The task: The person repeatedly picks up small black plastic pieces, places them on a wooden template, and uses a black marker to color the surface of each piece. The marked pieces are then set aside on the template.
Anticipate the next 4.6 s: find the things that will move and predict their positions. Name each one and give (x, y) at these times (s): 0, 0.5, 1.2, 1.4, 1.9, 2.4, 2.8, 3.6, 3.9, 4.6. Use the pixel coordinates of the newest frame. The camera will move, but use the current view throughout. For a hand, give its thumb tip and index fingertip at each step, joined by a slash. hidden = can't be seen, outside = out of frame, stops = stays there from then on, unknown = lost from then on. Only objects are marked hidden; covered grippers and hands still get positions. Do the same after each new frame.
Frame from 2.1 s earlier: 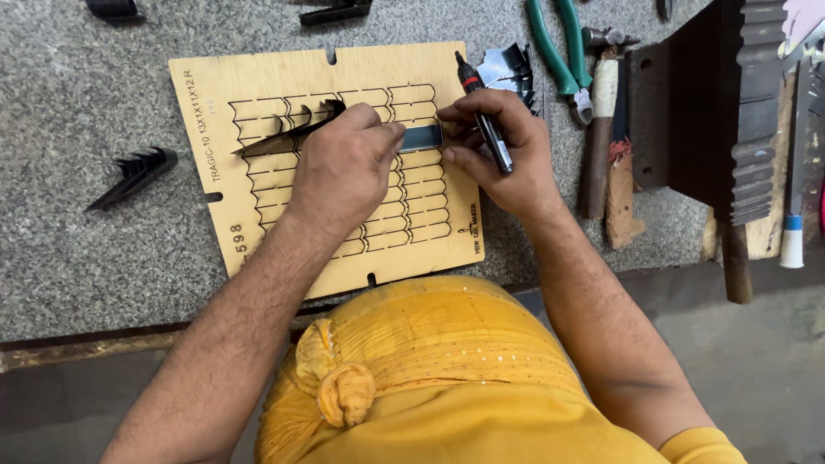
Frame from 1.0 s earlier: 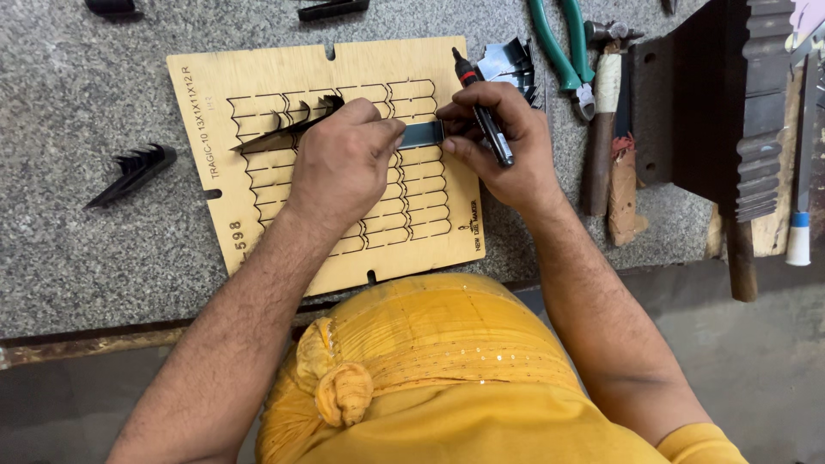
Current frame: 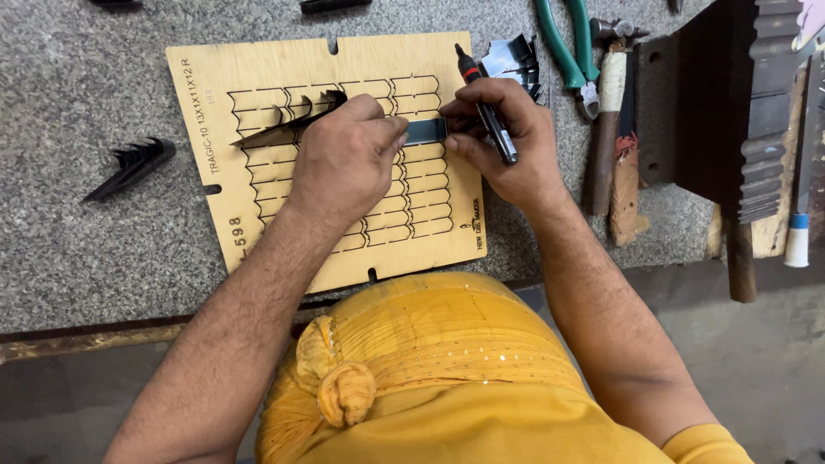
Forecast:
black permanent marker: (486, 106) (488, 104) (491, 135) (488, 135) (488, 134) (529, 117) (479, 115) (577, 55) (549, 98) (513, 123)
small dark hooked strip: (424, 130) (424, 129) (424, 128) (424, 128) (424, 128) (426, 130) (424, 131) (509, 52) stops
small dark hooked strip: hidden hidden hidden hidden hidden hidden hidden hidden (254, 125) (390, 150)
left hand: (405, 135)/(403, 128) (404, 135)/(403, 128) (404, 134)/(403, 128) (404, 134)/(404, 126) (405, 134)/(404, 127) (406, 134)/(406, 127) (404, 134)/(404, 125) (222, 158)/(194, 117) (231, 137)/(224, 128) (365, 170)/(368, 157)
right hand: (448, 137)/(462, 95) (453, 136)/(467, 93) (471, 138)/(465, 127) (468, 139)/(462, 127) (469, 138)/(463, 125) (508, 120)/(501, 96) (450, 141)/(452, 102) (527, 74)/(556, 31) (506, 110)/(526, 75) (474, 134)/(487, 103)

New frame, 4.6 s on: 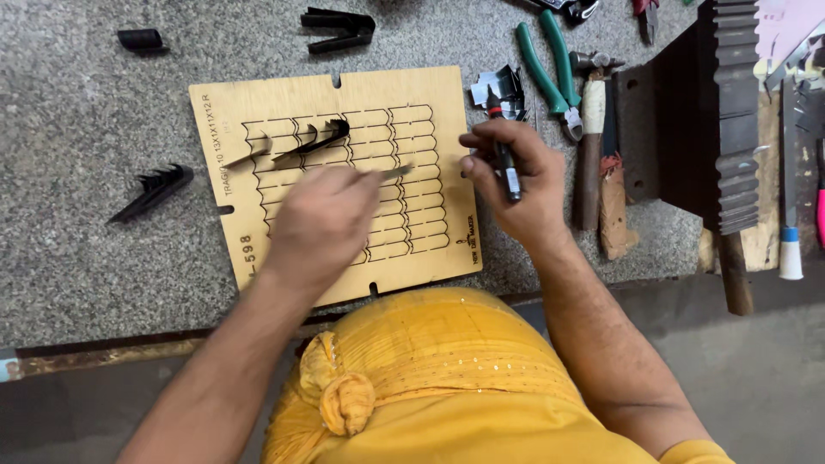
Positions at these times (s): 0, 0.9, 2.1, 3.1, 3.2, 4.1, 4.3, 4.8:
black permanent marker: (503, 146) (483, 135) (482, 130) (483, 131) (483, 131) (507, 129) (486, 161) (482, 165)
small dark hooked strip: (393, 171) (422, 157) stops
left hand: (371, 189)/(373, 178) (403, 168)/(403, 152) (403, 157)/(402, 149) (405, 158)/(402, 151) stops
right hand: (468, 156)/(479, 129) (444, 160)/(457, 128) (445, 158)/(457, 125) (444, 159)/(458, 125) (444, 159)/(458, 125) (488, 146)/(481, 109) (475, 166)/(463, 148) (464, 169)/(461, 155)

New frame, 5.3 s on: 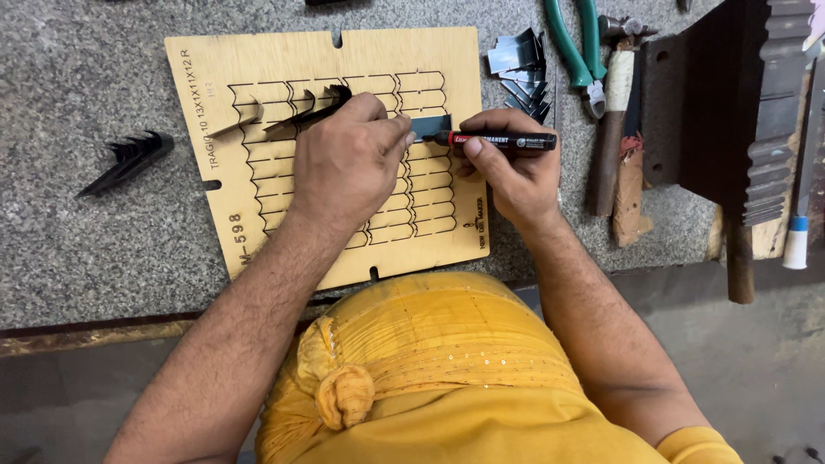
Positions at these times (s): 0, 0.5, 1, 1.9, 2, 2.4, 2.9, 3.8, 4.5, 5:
black permanent marker: (494, 139) (494, 138) (523, 112) (596, 32) (573, 69) (519, 128) (513, 135) (471, 139) (489, 113) (487, 110)
small dark hooked strip: (429, 126) (428, 128) (430, 128) (525, 31) (517, 51) stops
small dark hooked strip: (237, 122) (237, 122) (237, 122) (237, 122) (237, 122) (227, 97) (389, 140) (413, 152) (423, 134) (422, 133)
left hand: (412, 135)/(405, 129) (412, 135)/(406, 129) (411, 137)/(404, 128) (199, 118)/(160, 77) (210, 125)/(168, 74) (217, 111)/(208, 97) (367, 155)/(372, 136) (397, 157)/(392, 142) (400, 141)/(400, 126) (399, 139)/(396, 126)
right hand: (475, 144)/(470, 129) (476, 142)/(471, 126) (486, 124)/(491, 87) (538, 65)/(569, 20) (520, 87)/(543, 48) (479, 143)/(493, 113) (468, 149)/(481, 117) (436, 170)/(441, 132) (447, 140)/(459, 106) (447, 140)/(460, 104)

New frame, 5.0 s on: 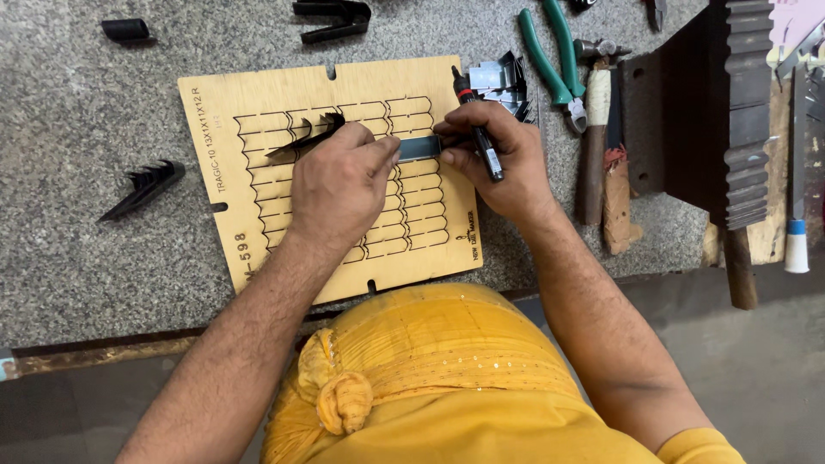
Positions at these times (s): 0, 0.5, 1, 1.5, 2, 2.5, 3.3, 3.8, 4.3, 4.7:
black permanent marker: (477, 125) (478, 124) (478, 124) (504, 114) (482, 163) (475, 161) (477, 158) (504, 129) (507, 104) (562, 61)
small dark hooked strip: (419, 148) (419, 148) (418, 149) (419, 148) (419, 148) (417, 148) (419, 148) (420, 148) (453, 117) (490, 71)
left hand: (398, 155)/(395, 144) (398, 155)/(395, 143) (400, 155)/(396, 145) (402, 157)/(397, 148) (401, 157)/(396, 149) (400, 156)/(395, 150) (401, 156)/(396, 149) (402, 157)/(396, 152) (394, 156)/(390, 140) (297, 150)/(285, 130)
right hand: (442, 153)/(451, 120) (441, 153)/(452, 118) (441, 153)/(452, 118) (482, 132)/(480, 97) (465, 166)/(462, 153) (458, 165)/(455, 150) (460, 163)/(456, 149) (477, 142)/(480, 111) (467, 118)/(474, 89) (524, 82)/(551, 29)

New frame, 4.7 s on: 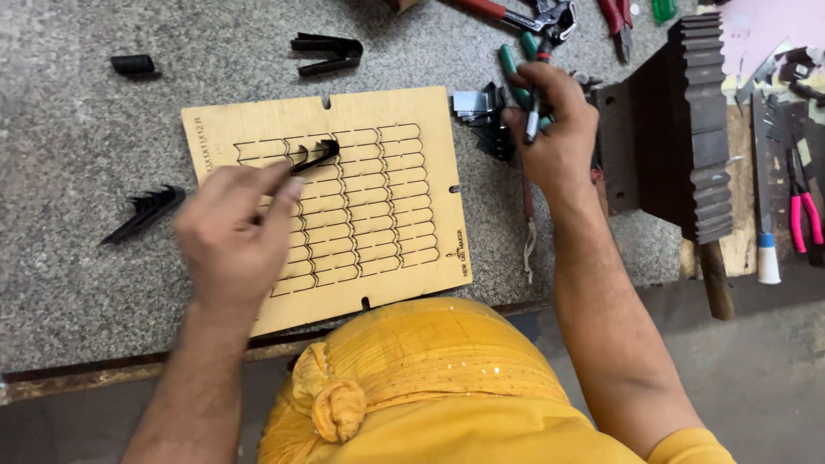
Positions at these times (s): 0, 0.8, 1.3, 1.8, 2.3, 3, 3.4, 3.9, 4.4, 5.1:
black permanent marker: (538, 93) (479, 179) (485, 182) (454, 180) (451, 164) (456, 153) (457, 152) (457, 151) (457, 152) (498, 163)
small dark hooked strip: hidden (265, 169) (232, 152) (404, 200) (407, 185) (406, 174) stops
left hand: (297, 176)/(286, 158) (252, 184)/(238, 177) (210, 164)/(204, 168) (392, 226)/(387, 202) (397, 204)/(391, 181) (386, 179)/(387, 167) stops
right hand: (504, 111)/(525, 65) (452, 187)/(460, 163) (456, 193)/(465, 167) (427, 208)/(431, 174) (427, 192)/(431, 159) (426, 178)/(433, 147) (425, 180)/(433, 148) (426, 180)/(435, 147) (426, 179)/(434, 146) (485, 171)/(470, 144)

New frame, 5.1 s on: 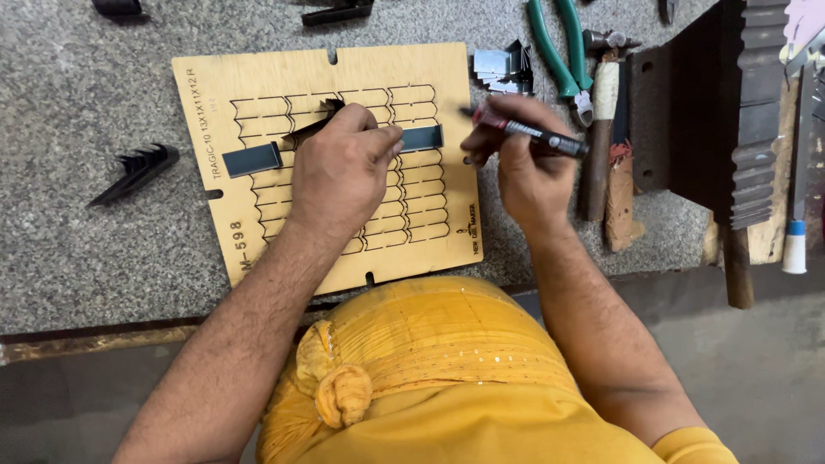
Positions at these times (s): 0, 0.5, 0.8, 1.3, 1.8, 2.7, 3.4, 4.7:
black permanent marker: (525, 131) (483, 149) (482, 147) (482, 145) (498, 122) (568, 53) (518, 149) (476, 122)
small dark hooked strip: (421, 138) (422, 139) (421, 137) (421, 137) (421, 137) (495, 62) stops
small dark hooked strip: (251, 160) (251, 160) (251, 160) (251, 160) (251, 160) (251, 160) (263, 180) (418, 142)
left hand: (400, 144)/(398, 136) (400, 144)/(399, 137) (400, 144)/(400, 137) (401, 145)/(399, 137) (401, 144)/(400, 137) (208, 170)/(184, 145) (253, 188)/(240, 164) (395, 151)/(399, 135)
right hand: (509, 140)/(494, 109) (464, 149)/(461, 137) (463, 148)/(460, 136) (462, 149)/(459, 140) (472, 136)/(473, 103) (528, 76)/(555, 27) (483, 157)/(496, 127) (439, 151)/(446, 115)

